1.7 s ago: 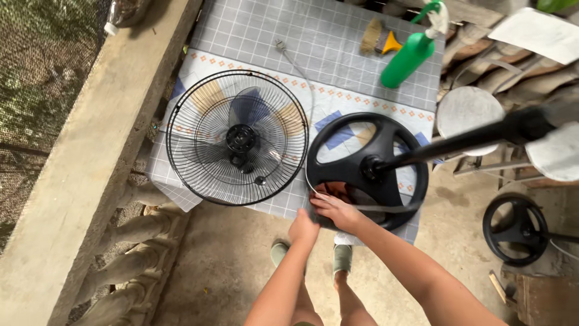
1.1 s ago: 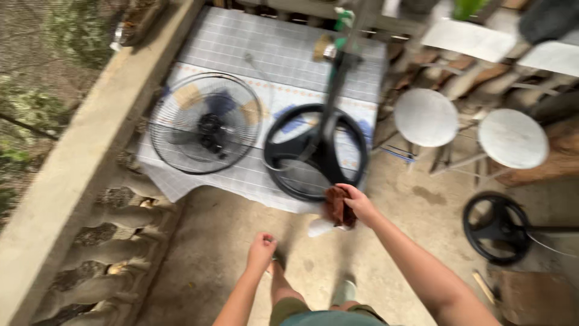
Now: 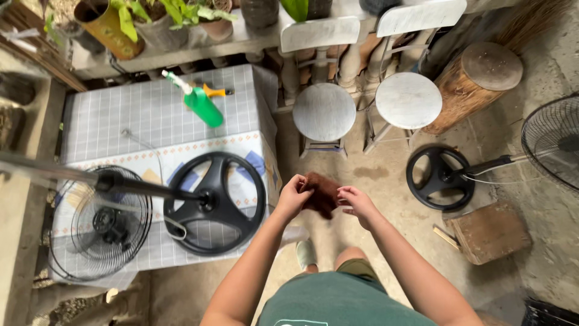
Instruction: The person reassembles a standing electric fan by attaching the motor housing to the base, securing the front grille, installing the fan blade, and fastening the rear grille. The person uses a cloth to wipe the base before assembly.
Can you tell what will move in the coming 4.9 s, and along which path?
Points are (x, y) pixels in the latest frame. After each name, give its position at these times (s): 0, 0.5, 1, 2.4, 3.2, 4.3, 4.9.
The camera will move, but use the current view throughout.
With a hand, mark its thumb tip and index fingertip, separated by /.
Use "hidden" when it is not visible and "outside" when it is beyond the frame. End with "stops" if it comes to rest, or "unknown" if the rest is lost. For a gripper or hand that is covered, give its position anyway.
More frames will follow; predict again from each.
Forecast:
brown cloth: (321, 194) (323, 141) (303, 130) (211, 123) (249, 136) (255, 134) (249, 185)
green spray bottle: (202, 105) (202, 105) (202, 105) (268, 108) (229, 110) (225, 113) (225, 113)
black fan stand with round base and motor: (113, 184) (113, 184) (113, 184) (113, 184) (113, 184) (183, 168) (207, 196)
left hand: (311, 191)/(307, 184) (311, 148)/(313, 145) (301, 131)/(295, 134) (207, 130)/(194, 127) (242, 144)/(237, 145) (216, 183)/(215, 187) (230, 197)/(228, 202)
right hand: (343, 192)/(338, 190) (335, 144)/(336, 138) (313, 124)/(308, 116) (264, 102)/(244, 112) (231, 103)/(208, 91) (251, 124)/(250, 135) (262, 181)/(246, 183)

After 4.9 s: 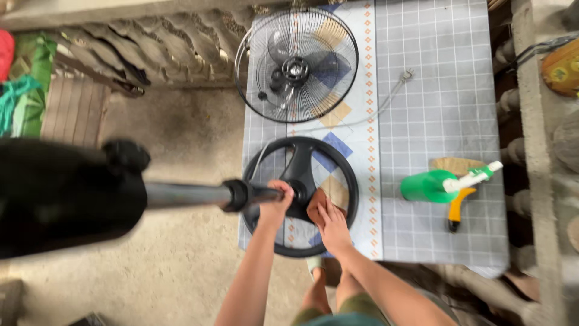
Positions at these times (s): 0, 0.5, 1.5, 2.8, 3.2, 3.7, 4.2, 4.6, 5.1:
brown cloth: (318, 206) (305, 152) (305, 165) (353, 206) (357, 175) (332, 135) (354, 196) (346, 216) (321, 245)
black fan stand with round base and motor: (236, 195) (252, 199) (246, 182) (242, 183) (244, 190) (241, 186) (248, 179) (241, 178) (250, 181)
left hand: (292, 190)/(287, 188) (301, 193)/(295, 190) (296, 185)/(292, 186) (295, 183)/(289, 181) (297, 188)/(291, 185) (296, 186)/(289, 185) (297, 183)/(293, 185) (296, 181)/(291, 180) (301, 178)/(296, 178)
right hand: (319, 222)/(320, 203) (308, 164)/(305, 152) (310, 177)/(304, 164) (334, 216)/(342, 207) (342, 178)/(342, 175) (322, 151)/(319, 147) (345, 202)/(348, 198) (341, 218)/(348, 212) (317, 254)/(319, 238)

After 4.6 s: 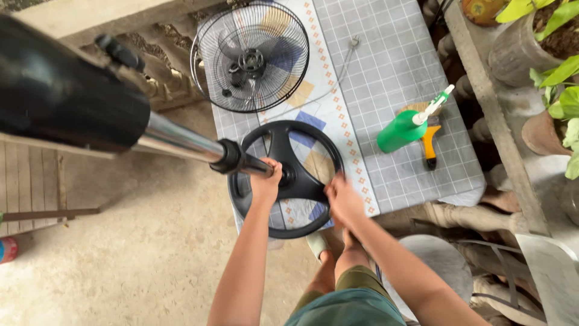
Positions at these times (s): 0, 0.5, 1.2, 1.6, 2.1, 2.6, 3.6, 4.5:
brown cloth: (335, 187) (320, 223) (323, 209) (293, 221) (275, 221) (293, 177) (299, 186) (295, 173)
black fan stand with round base and motor: (228, 157) (237, 157) (221, 154) (221, 154) (221, 154) (221, 154) (208, 160) (226, 147)
left hand: (279, 164)/(274, 166) (283, 161)/(278, 162) (270, 258)/(257, 247) (233, 274)/(231, 265) (225, 261)/(227, 253) (225, 259)/(228, 250) (272, 194)/(259, 169) (276, 192)/(267, 171)
right hand: (331, 190)/(335, 183) (318, 232)/(316, 217) (335, 221)/(326, 204) (289, 230)/(290, 214) (273, 226)/(273, 212) (287, 189)/(291, 175) (304, 184)/(301, 170) (297, 173)/(291, 166)

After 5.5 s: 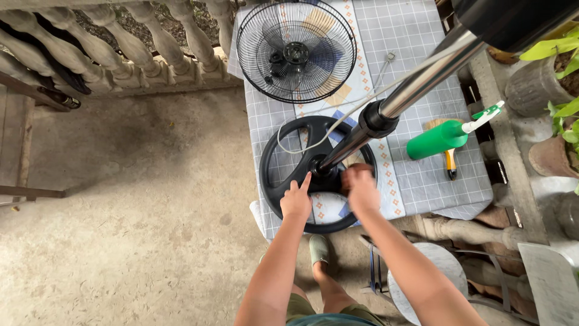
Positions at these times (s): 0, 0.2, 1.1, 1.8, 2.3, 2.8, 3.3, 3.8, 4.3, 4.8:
brown cloth: (356, 175) (338, 181) (408, 200) (424, 192) stops
black fan stand with round base and motor: (377, 120) (375, 126) (419, 157) (419, 157) (419, 157) (392, 173) (283, 152) (113, 185) (123, 187) (79, 141)
grey power cord with plug: (294, 152) (294, 152) (294, 152) (294, 152) (294, 152) (294, 152) (189, 177) (81, 269) (112, 242) (137, 216)
left hand: (308, 199)/(309, 173) (309, 201)/(310, 173) (315, 247)/(312, 217) (376, 253)/(374, 231) (333, 231)/(358, 222) (333, 189)/(313, 166) (180, 193)/(183, 192) (55, 275)/(60, 278) (70, 227)/(73, 231) (106, 151)/(94, 147)
right hand: (352, 179)/(349, 169) (339, 175)/(340, 162) (408, 205)/(421, 193) (407, 202)/(409, 187) (376, 291)/(361, 258) (352, 180)/(366, 149) (269, 166)/(272, 150) (147, 202)/(139, 186) (145, 207)/(134, 196) (130, 170)/(99, 135)

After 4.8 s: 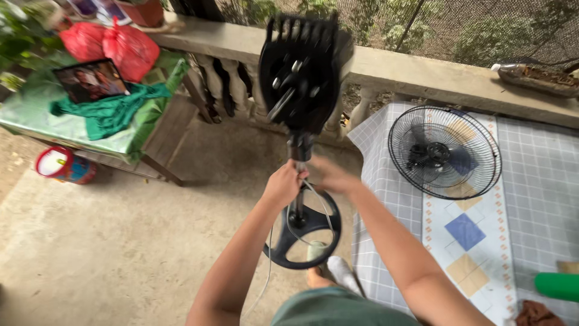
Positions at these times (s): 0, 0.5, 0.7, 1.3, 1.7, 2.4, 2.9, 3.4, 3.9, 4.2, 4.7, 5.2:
black fan stand with round base and motor: (299, 163) (314, 122) (319, 122) (321, 109) (318, 112) (326, 113) stops
grey power cord with plug: (294, 226) (299, 148) (285, 140) (277, 107) (274, 112) (318, 67) (328, 77) (321, 71) stops
small black knob: (410, 165) (410, 165) (410, 165) (410, 165) (410, 165) (410, 165) (410, 165) (410, 165) (416, 161) (418, 141) (372, 41) (323, 28)
left hand: (307, 174)/(298, 168) (290, 148)/(288, 146) (277, 145)/(276, 148) (262, 132)/(266, 134) (264, 132)/(268, 133) (292, 67)/(294, 66) (303, 86)/(307, 88) (317, 122)/(316, 123) (355, 132)/(356, 134) (383, 118)/(387, 117) (364, 47)/(370, 44) (318, 30)/(320, 27)
right hand: (309, 192)/(302, 161) (310, 122)/(314, 121) (317, 116)/(322, 117) (312, 102)/(314, 96) (311, 112)/(313, 103) (361, 100)/(363, 99) (359, 93)/(361, 94) (387, 142)/(388, 138) (416, 168)/(418, 162) (415, 142)/(419, 140) (379, 41)/(381, 31) (328, 28)/(329, 23)

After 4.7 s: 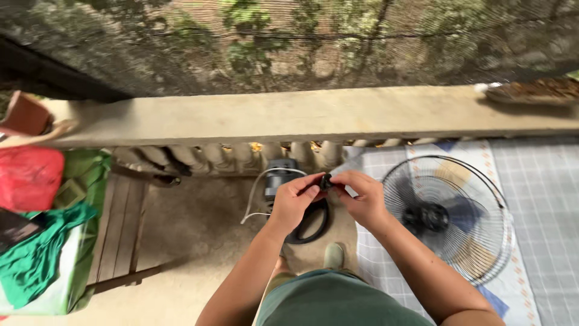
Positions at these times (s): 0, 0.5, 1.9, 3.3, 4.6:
black fan stand with round base and motor: (289, 195) (289, 195) (291, 199) (295, 201) (295, 207)
small black knob: (325, 181) (254, 160) (279, 169) (279, 170) (282, 181)
left hand: (316, 188)/(322, 177) (245, 164)/(247, 156) (280, 203)/(270, 178) (283, 204)/(277, 182) (277, 175)/(279, 167)
right hand: (335, 189)/(333, 179) (258, 162)/(258, 154) (277, 167)/(279, 164) (279, 171)/(281, 166) (281, 176)/(299, 166)

